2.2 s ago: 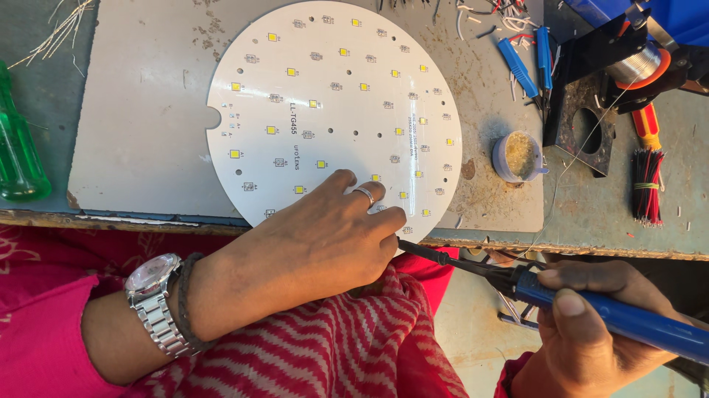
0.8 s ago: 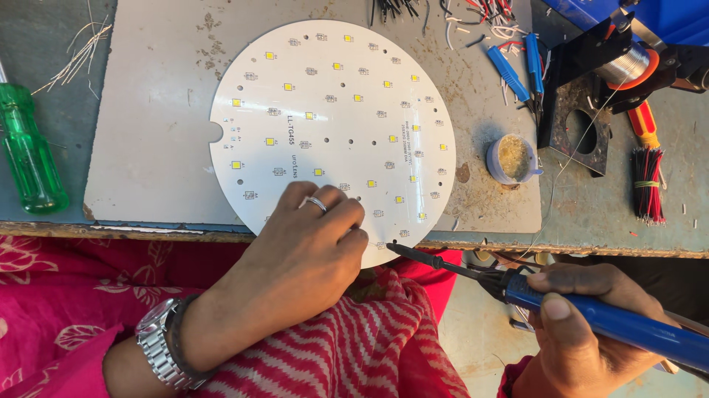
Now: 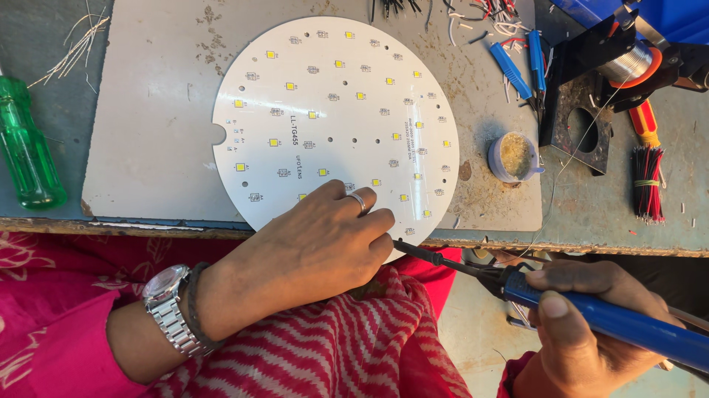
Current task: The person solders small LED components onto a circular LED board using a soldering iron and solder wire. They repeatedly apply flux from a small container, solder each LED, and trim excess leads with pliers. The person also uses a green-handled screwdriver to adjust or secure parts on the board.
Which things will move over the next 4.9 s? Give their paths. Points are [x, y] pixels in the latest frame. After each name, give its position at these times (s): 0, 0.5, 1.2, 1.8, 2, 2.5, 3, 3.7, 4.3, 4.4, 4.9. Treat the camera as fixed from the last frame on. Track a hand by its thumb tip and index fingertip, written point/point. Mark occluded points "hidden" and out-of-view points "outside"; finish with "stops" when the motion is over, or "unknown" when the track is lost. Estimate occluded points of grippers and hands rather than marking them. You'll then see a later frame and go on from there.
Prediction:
blue soldering iron: [571, 305] [567, 304] [583, 301] [582, 308] [574, 307] [567, 301] [570, 303] [553, 310] [569, 305] [567, 303] [558, 299]
left hand: [365, 254]/[350, 251] [368, 254]/[361, 250] [371, 257]/[358, 255] [362, 246]/[381, 209] [374, 255]/[382, 183] [372, 250]/[378, 168] stops
right hand: [551, 288]/[551, 279] [545, 287]/[550, 270] [571, 284]/[568, 278] [570, 294]/[568, 285] [562, 292]/[559, 283] [551, 282]/[548, 272] [558, 286]/[553, 274] [527, 292]/[535, 278] [550, 283]/[555, 270] [545, 282]/[550, 270] [536, 276]/[536, 269]

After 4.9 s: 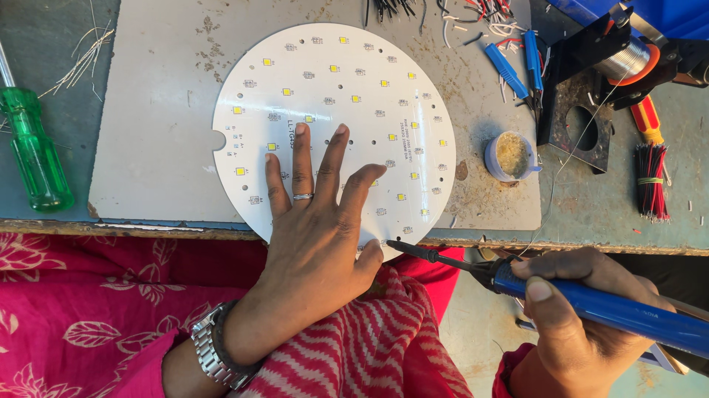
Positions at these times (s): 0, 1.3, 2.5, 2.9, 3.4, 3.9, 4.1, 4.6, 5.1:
blue soldering iron: [557, 295] outside hidden hidden hidden hidden hidden hidden hidden
blue-handled cutting pliers: [523, 73] [523, 73] [607, 223] [447, 272] [448, 272] [457, 268] [463, 268] [451, 279] [445, 276]
left hand: [372, 249]/[372, 170] [345, 259]/[361, 192] [350, 258]/[362, 238] [359, 267]/[362, 242] [360, 265]/[357, 246] [357, 263]/[354, 250] [356, 263]/[355, 249] [360, 262]/[361, 240] [369, 267]/[367, 251]
right hand: [534, 272]/[535, 265] outside [691, 250]/[691, 174] [505, 350]/[592, 243] [521, 379]/[542, 244] [569, 387]/[539, 243] [571, 377]/[530, 252] [520, 361]/[526, 279] [507, 365]/[518, 272]

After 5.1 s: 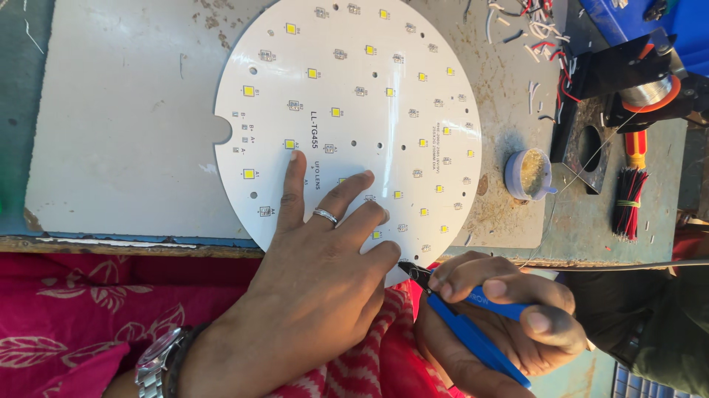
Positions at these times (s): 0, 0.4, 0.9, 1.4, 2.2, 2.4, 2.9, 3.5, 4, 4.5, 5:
blue-handled cutting pliers: [463, 306] [478, 297] [522, 299] [629, 130] [547, 80] stops
left hand: [377, 284]/[376, 266] [369, 266]/[379, 258] [378, 264]/[371, 261] [375, 243]/[370, 233] [334, 242]/[361, 237] [333, 252]/[368, 242] [329, 297]/[347, 260] [334, 288]/[350, 263] [320, 267]/[339, 236] [193, 230]/[201, 198] [142, 227]/[143, 196]
right hand: outside/[542, 312] outside/[558, 291] outside/[595, 279] [591, 125]/[676, 62] [515, 156]/[580, 97] [487, 208]/[522, 171] [432, 251]/[438, 234] [497, 248]/[513, 232] [368, 285]/[372, 253] [361, 279]/[370, 257] [364, 281]/[366, 255]

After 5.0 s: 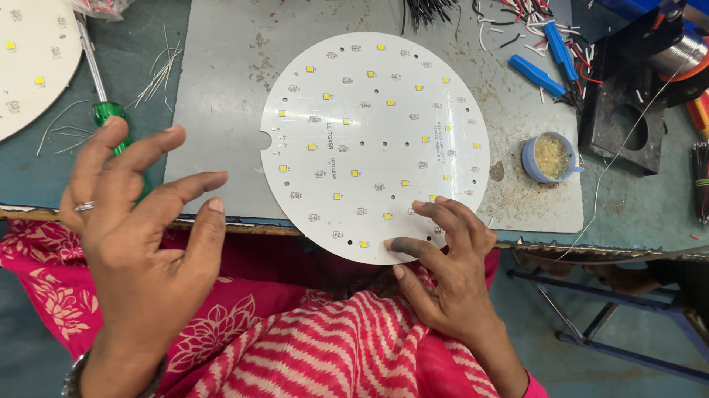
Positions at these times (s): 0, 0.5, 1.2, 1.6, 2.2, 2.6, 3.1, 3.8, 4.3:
green-handled screwdriver: [112, 124] [112, 124] [122, 124] [55, 93] [79, 160] [109, 240] [176, 246] [310, 179] [341, 165]
left hand: [219, 210]/[220, 188] [183, 210]/[184, 193] [104, 122]/[82, 119] [66, 118]/[18, 55] unknown
right hand: [395, 269]/[395, 245] [398, 271]/[394, 248] [423, 248]/[435, 225] [420, 241]/[432, 225] [415, 268]/[412, 256] [407, 282]/[404, 258] [378, 260]/[404, 240] [377, 257]/[400, 229] [371, 258]/[394, 225]

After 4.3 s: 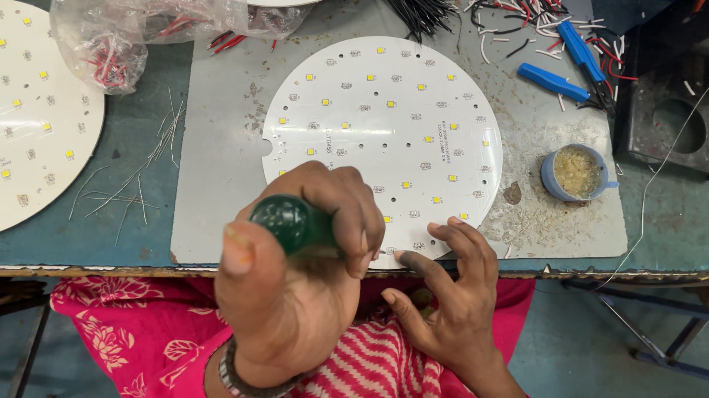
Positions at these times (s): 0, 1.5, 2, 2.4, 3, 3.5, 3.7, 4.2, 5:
green-handled screwdriver: [305, 229] [333, 273] [338, 278] [341, 278] [345, 277] [361, 278] [365, 283] [347, 291] [351, 280]
left hand: [227, 239]/[349, 252] [295, 277]/[351, 306] [305, 283]/[357, 307] [307, 281]/[361, 303] [315, 282]/[361, 301] [343, 313]/[379, 306] [347, 319]/[385, 307] [334, 316]/[364, 310] [332, 317]/[377, 308]
right hand: [383, 291]/[404, 256] [375, 290]/[405, 251] [373, 292]/[405, 253] [375, 292]/[405, 252] [374, 292]/[404, 252] [427, 292]/[468, 258] [582, 253]/[609, 251] [538, 208]/[594, 176] [637, 239]/[627, 232]

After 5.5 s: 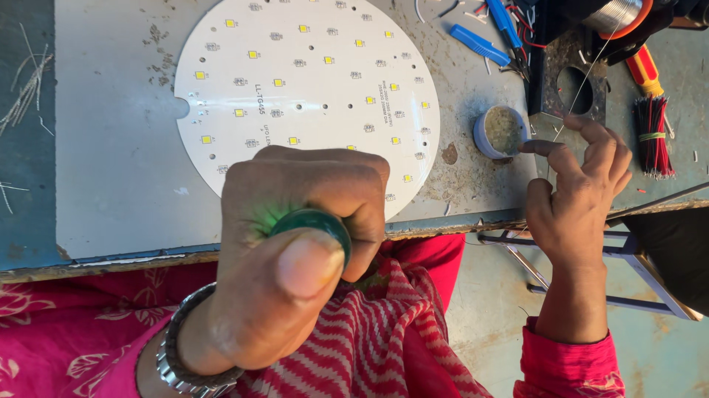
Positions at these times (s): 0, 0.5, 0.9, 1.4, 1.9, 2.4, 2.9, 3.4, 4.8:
green-handled screwdriver: [315, 232] [313, 228] [311, 228] [310, 221] [332, 208] [332, 205] [331, 207] [331, 207] [305, 234]
right hand: [547, 187]/[538, 162] [542, 189]/[534, 151] [534, 182]/[521, 158] [540, 186]/[522, 165] [395, 268]/[378, 234] [376, 262]/[369, 222] [391, 247]/[384, 210] [381, 244]/[378, 203] [547, 170]/[527, 137]

